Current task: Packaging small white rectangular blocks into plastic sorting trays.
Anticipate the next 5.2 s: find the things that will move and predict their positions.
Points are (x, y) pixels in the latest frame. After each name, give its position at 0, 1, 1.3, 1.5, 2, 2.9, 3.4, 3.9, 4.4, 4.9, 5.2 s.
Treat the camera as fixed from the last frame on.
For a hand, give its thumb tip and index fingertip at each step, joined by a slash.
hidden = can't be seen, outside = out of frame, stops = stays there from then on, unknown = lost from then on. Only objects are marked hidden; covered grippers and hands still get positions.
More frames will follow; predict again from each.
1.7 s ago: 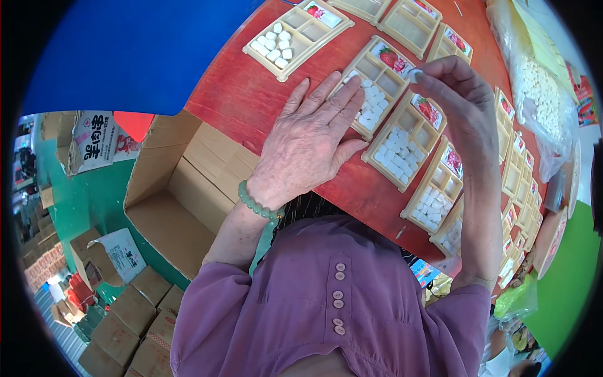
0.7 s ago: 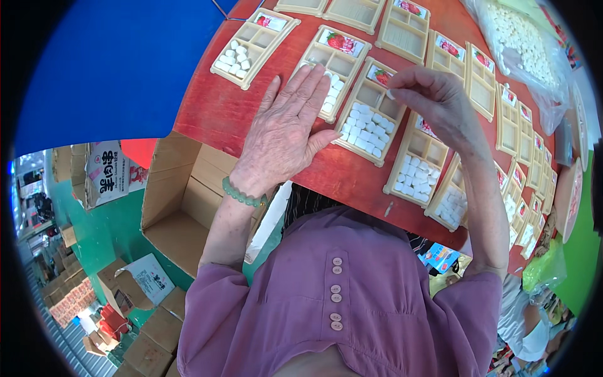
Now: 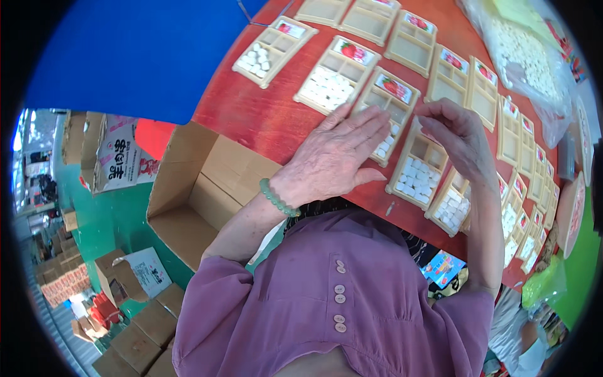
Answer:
small white block: (417, 122) (417, 94) (421, 109) (420, 113) (419, 115) (393, 144) (399, 140) (393, 143) (394, 143) stops
left hand: (380, 176)/(384, 126) (387, 187)/(400, 135) (391, 186)/(401, 133) (387, 187)/(397, 133) (386, 182)/(397, 127) (368, 176)/(372, 124) unknown
right hand: (423, 122)/(418, 114) (423, 93)/(416, 87) (426, 108)/(419, 100) (425, 112)/(417, 104) (426, 115)/(415, 107) (400, 150)/(399, 142) (409, 145)/(407, 139) (400, 147)/(400, 141) (402, 149)/(401, 142) (408, 146)/(407, 140) (409, 145)/(406, 137)

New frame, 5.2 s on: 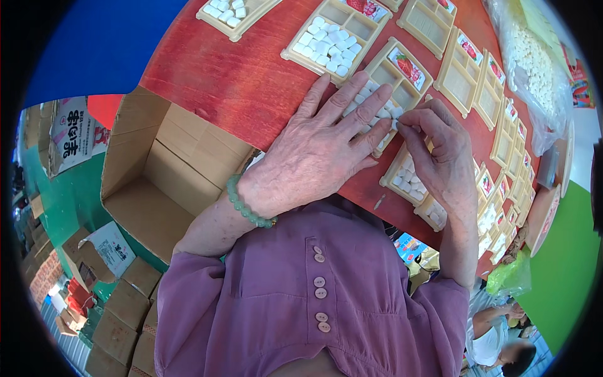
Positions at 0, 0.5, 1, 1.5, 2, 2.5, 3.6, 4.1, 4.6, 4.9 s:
left hand: (363, 161)/(385, 124) (364, 165)/(382, 129) (367, 166)/(388, 109) stops
right hand: (407, 129)/(406, 121) (405, 128)/(406, 121) (404, 134)/(401, 124) (412, 134)/(398, 107) (410, 137)/(402, 111) (411, 126)/(411, 117) (414, 129)/(411, 119) (407, 139)/(405, 124) (394, 116)/(389, 96) (384, 108)/(375, 91)

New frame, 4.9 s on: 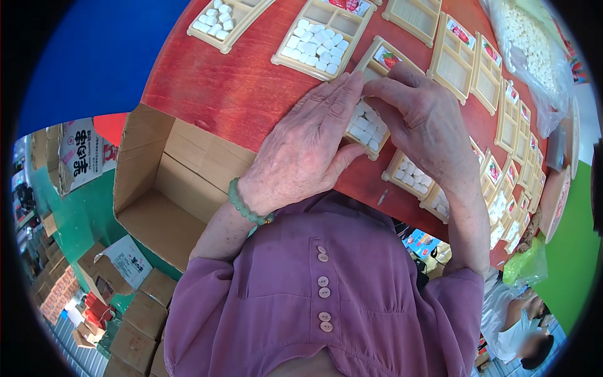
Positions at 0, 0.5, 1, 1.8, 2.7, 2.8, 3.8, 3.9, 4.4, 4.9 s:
handful of small white blocks: hidden hidden hidden hidden hidden hidden (520, 42) (481, 9) outside outside
left hand: (357, 148)/(362, 73) (353, 143)/(361, 76) (357, 141)/(363, 77) (240, 47)/(209, 15) (221, 60)/(192, 32) (225, 57)/(194, 29) (251, 45)/(222, 9) (250, 46)/(222, 11) (253, 38)/(224, 9) (255, 34)/(217, 7)
right hand: (378, 102)/(367, 86) (380, 98)/(378, 89) (379, 94)/(372, 82) (253, 10)/(254, 5) (493, 20)/(502, 33) (493, 18)/(505, 30) (520, 24)/(513, 23) outside outside outside

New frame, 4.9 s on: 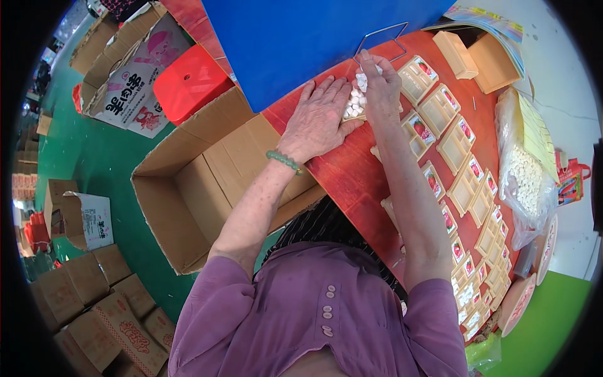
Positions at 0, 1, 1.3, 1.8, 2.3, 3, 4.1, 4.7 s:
handful of small white blocks: (364, 81) (421, 102) (402, 129) (378, 177) (375, 223) (370, 228) stops
left hand: (362, 122)/(346, 83) (360, 121)/(358, 85) (360, 117)/(357, 84) (355, 122)/(359, 93) (355, 127)/(355, 91) (357, 94)/(360, 88) (344, 84)/(342, 82) (338, 112)/(337, 101)
right hand: (364, 51)/(360, 60) (434, 78)/(420, 80) (423, 102)/(401, 103) (383, 151)/(370, 155) (358, 218)/(356, 218) (349, 226)/(350, 223) stops

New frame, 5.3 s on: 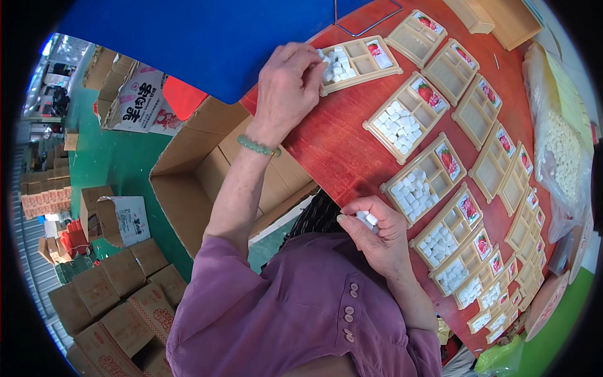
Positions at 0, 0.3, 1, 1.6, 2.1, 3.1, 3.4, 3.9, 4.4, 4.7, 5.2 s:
small white block: hidden hidden hidden hidden hidden (299, 75) (301, 74) (337, 52) (391, 37) (405, 40) (423, 45)
left hand: (322, 67)/(320, 59) (324, 54)/(322, 50) (329, 51)/(324, 42) (355, 98)/(341, 44) (351, 118)/(350, 60) (291, 84)/(288, 61) (300, 81)/(298, 67) (336, 55)/(338, 48) (390, 41)/(388, 34) (415, 41)/(407, 36) (385, 82)/(379, 43)

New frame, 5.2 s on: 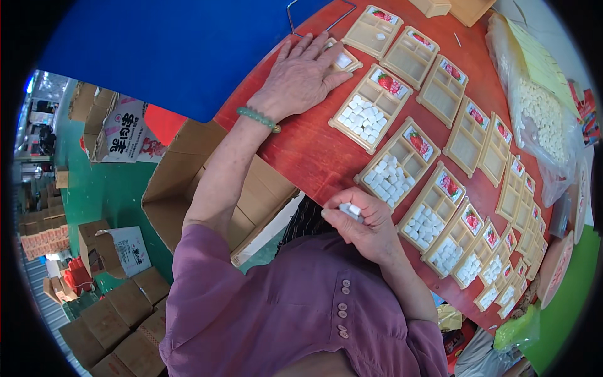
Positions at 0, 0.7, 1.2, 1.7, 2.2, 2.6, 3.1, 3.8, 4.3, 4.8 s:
handful of small white blocks: (351, 211) (428, 197) (397, 25) (368, 17) (365, 23) (369, 35) stops
handful of small white blocks: hidden hidden hidden hidden hidden hidden hidden hidden (528, 127) (442, 30)
left hand: (347, 79)/(337, 43) (308, 30)/(309, 21) (333, 66)/(315, 39) (329, 57)/(313, 38) (332, 59)/(314, 38) (338, 59)/(324, 30) (340, 38)/(338, 18) (334, 29)/(337, 19) (338, 37)/(340, 23) (346, 45)/(346, 28)
right hand: (323, 217)/(324, 211) (407, 195)/(409, 191) (384, 25)/(392, 36) (359, 22)/(371, 22) (371, 20)/(376, 12) (385, 31)/(384, 25) (470, 62)/(470, 59) (520, 100)/(525, 103) (535, 105)/(535, 114) (433, 4)/(432, 10)

